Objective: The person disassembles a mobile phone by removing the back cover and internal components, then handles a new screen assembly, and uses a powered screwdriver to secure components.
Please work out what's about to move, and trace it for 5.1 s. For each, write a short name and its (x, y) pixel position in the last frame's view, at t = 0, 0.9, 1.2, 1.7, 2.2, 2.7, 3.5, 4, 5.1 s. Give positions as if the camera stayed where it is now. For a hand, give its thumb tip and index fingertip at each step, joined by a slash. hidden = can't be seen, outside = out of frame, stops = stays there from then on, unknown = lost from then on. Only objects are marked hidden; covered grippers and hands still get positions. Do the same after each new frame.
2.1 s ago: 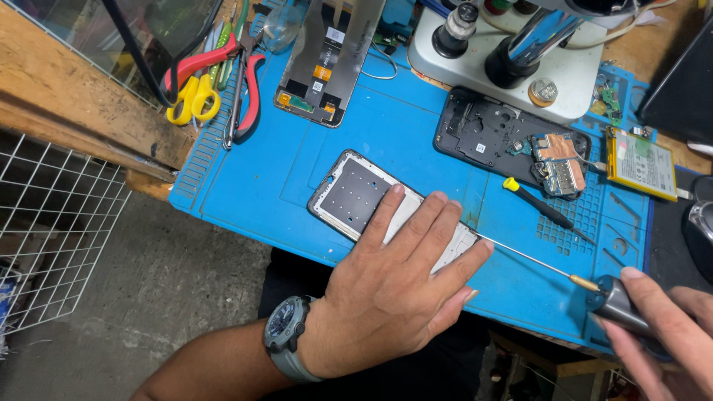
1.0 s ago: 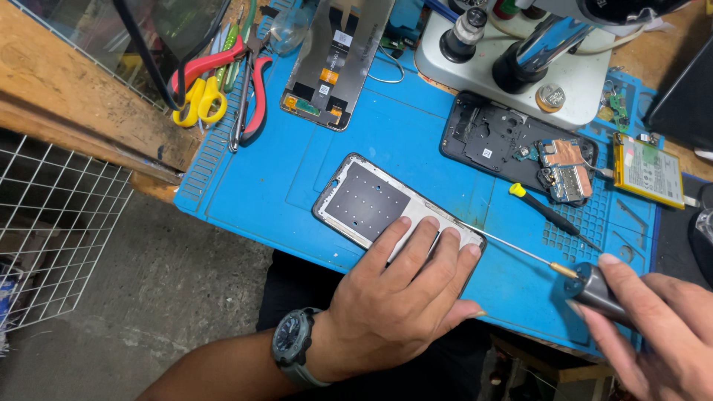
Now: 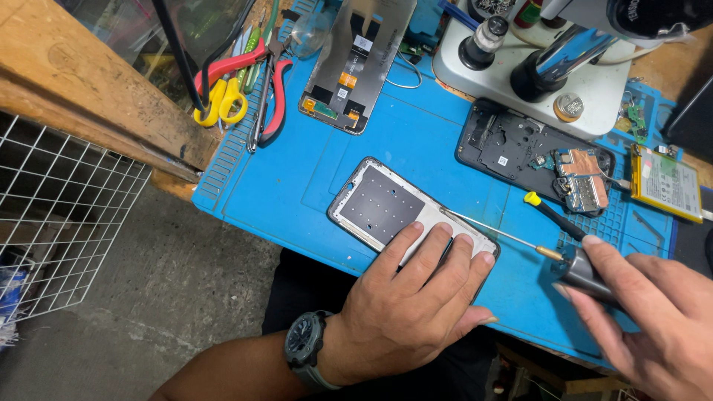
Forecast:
grey powered rotary tool with long metal bit: (578, 267) (561, 240) (554, 230) (541, 219) (529, 209) (517, 199) (581, 389) outside (605, 333)
left hand: (486, 320)/(487, 255) (488, 321)/(489, 254) (487, 321)/(488, 255) (489, 320)/(489, 253) (491, 322)/(490, 251) (493, 320)/(491, 253) outside/(466, 385) outside (474, 387)/(479, 306)
right hand: (578, 293)/(592, 240) (558, 264)/(567, 210) (552, 254)/(560, 202) (538, 240)/(548, 190) (525, 231)/(535, 180) (513, 217)/(528, 167) (598, 369)/(596, 354) (569, 385)/(578, 391) (600, 351)/(625, 310)

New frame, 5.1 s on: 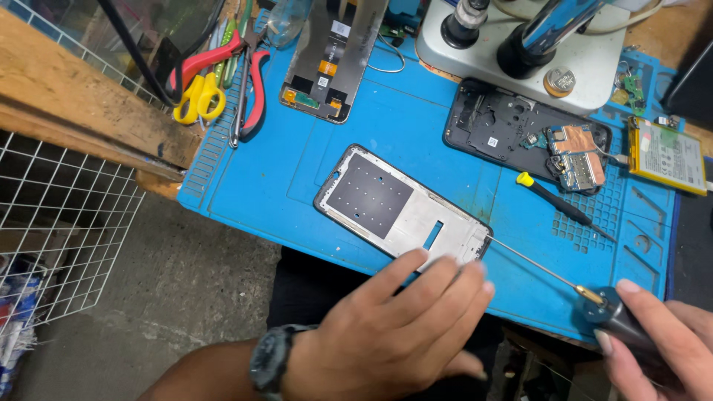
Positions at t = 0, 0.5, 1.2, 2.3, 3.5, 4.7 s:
grey powered rotary tool with long metal bit: (612, 314) (608, 302) (623, 315) (589, 286) (571, 332) (580, 283)
left hand: (474, 374)/(475, 292) (505, 360)/(490, 258) (474, 338)/(475, 229) (449, 302)/(439, 188) (448, 346)/(435, 289) (473, 349)/(473, 243)
right hand: (607, 332)/(632, 290) (611, 316)/(624, 269) (611, 328)/(638, 272) (586, 304)/(607, 258) (587, 343)/(587, 298) (579, 302)/(599, 256)

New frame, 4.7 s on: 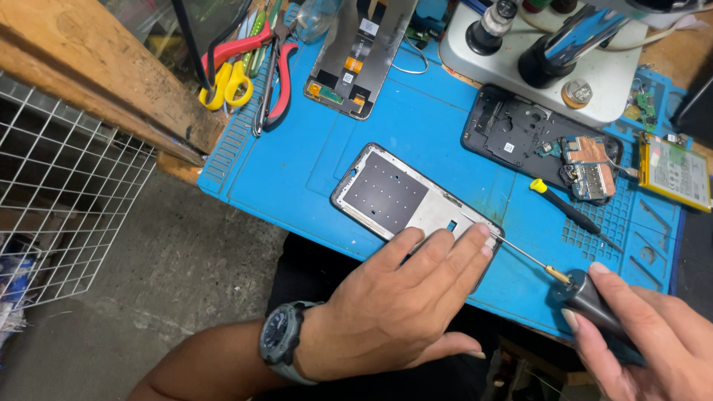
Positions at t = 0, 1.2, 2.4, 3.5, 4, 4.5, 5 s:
grey powered rotary tool with long metal bit: (582, 294) (587, 294) (585, 286) (586, 281) (575, 271) (607, 270) (579, 271)
left hand: (477, 351)/(483, 247) (493, 357)/(480, 242) (495, 354)/(481, 243) (496, 351)/(480, 241) (492, 337)/(480, 238) (453, 215)/(436, 206) (416, 192)/(416, 191)
right hand: (579, 312)/(601, 268) (580, 310)/(603, 262) (577, 304)/(598, 255) (573, 298)/(591, 246) (574, 296)/(590, 242) (585, 284)/(635, 243) (561, 283)/(617, 250)

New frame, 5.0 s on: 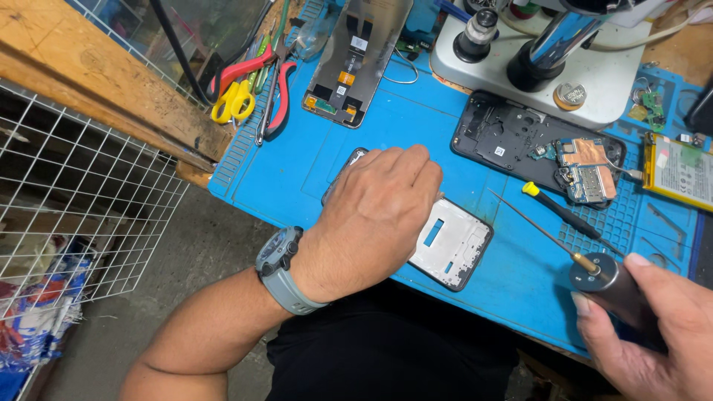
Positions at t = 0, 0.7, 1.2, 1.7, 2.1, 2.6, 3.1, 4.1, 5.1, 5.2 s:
silver and black phone midframe: (409, 218) (409, 221) (409, 221) (451, 250) (463, 263) (469, 275) (470, 275) (470, 276) (436, 266) (427, 262)
grey powered rotary tool with long metal bit: (603, 282) (605, 284) (615, 279) (649, 284) (644, 274) (602, 291) (596, 253) (628, 229) (630, 153) (620, 150)
left hand: (419, 198)/(418, 197) (467, 380)/(443, 364) (431, 293)/(443, 167) (449, 321)/(487, 220) (484, 338)/(506, 307) (487, 358)/(492, 259) (509, 384)/(496, 255) (509, 383)/(495, 256) (443, 366)/(466, 259) (424, 359)/(456, 261)
right hand: (584, 295)/(643, 260) (583, 299)/(643, 263) (595, 294)/(654, 259) (626, 300)/(686, 279) (624, 299)/(677, 268) (599, 310)/(626, 269) (595, 276)/(612, 224) (638, 254)/(636, 193) (658, 180)/(629, 148) (651, 175)/(629, 129)

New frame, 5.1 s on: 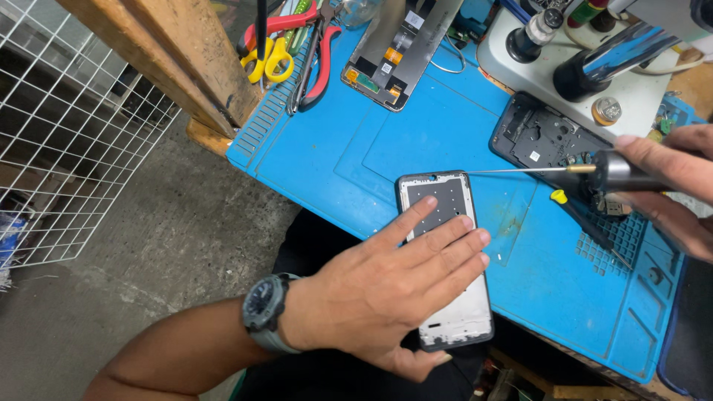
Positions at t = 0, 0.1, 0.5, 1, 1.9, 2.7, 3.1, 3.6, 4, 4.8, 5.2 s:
silver and black phone midframe: (444, 261) (437, 256) (422, 244) (423, 246) (416, 236) (404, 236) (405, 237) (406, 238) (406, 238) (413, 228) (412, 232)
grey powered rotary tool with long metal bit: (613, 172) (608, 167) (591, 162) (634, 206) (620, 214) (597, 251) (600, 245) (602, 234) (600, 221) (623, 301) (623, 298)
left hand: (443, 359)/(478, 256) (425, 352)/(469, 258) (388, 333)/(465, 264) (423, 356)/(457, 284) (398, 336)/(429, 287) (418, 301)/(452, 254) (419, 300)/(453, 257) (421, 305)/(453, 259) (421, 306)/(452, 260) (440, 306)/(484, 242) (461, 299)/(491, 242)
right hand: (632, 199)/(614, 167) (630, 194)/(621, 149) (602, 192)/(597, 135) (632, 231)/(655, 178) (622, 239)/(643, 191) (601, 275)/(623, 225) (606, 270)/(625, 217) (607, 259)/(625, 206) (601, 239)/(614, 188) (623, 325)/(653, 280) (630, 328)/(652, 278)

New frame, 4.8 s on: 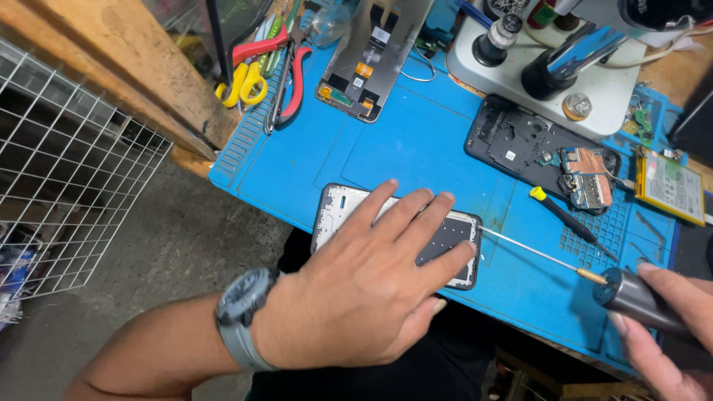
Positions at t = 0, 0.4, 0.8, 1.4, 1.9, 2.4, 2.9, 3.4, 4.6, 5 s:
grey powered rotary tool with long metal bit: (623, 293) (623, 290) (617, 270) (605, 273) (606, 287) (578, 271) (622, 276) (583, 280) (603, 295) (623, 298)
left hand: (429, 310)/(466, 244) (450, 302)/(475, 243) (454, 301)/(474, 244) (453, 301)/(475, 244) (452, 300)/(473, 243) (457, 289)/(457, 237) (443, 260)/(441, 233) (437, 229)/(437, 227) (452, 220)/(447, 202) (456, 218)/(457, 208)
right hand: (625, 318)/(651, 270) (633, 320)/(650, 268) (616, 291)/(638, 244) (597, 294)/(622, 244) (602, 309)/(626, 263) (577, 291)/(599, 248) (605, 294)/(644, 255) (584, 302)/(608, 258) (595, 314)/(631, 276) (605, 313)/(639, 285)

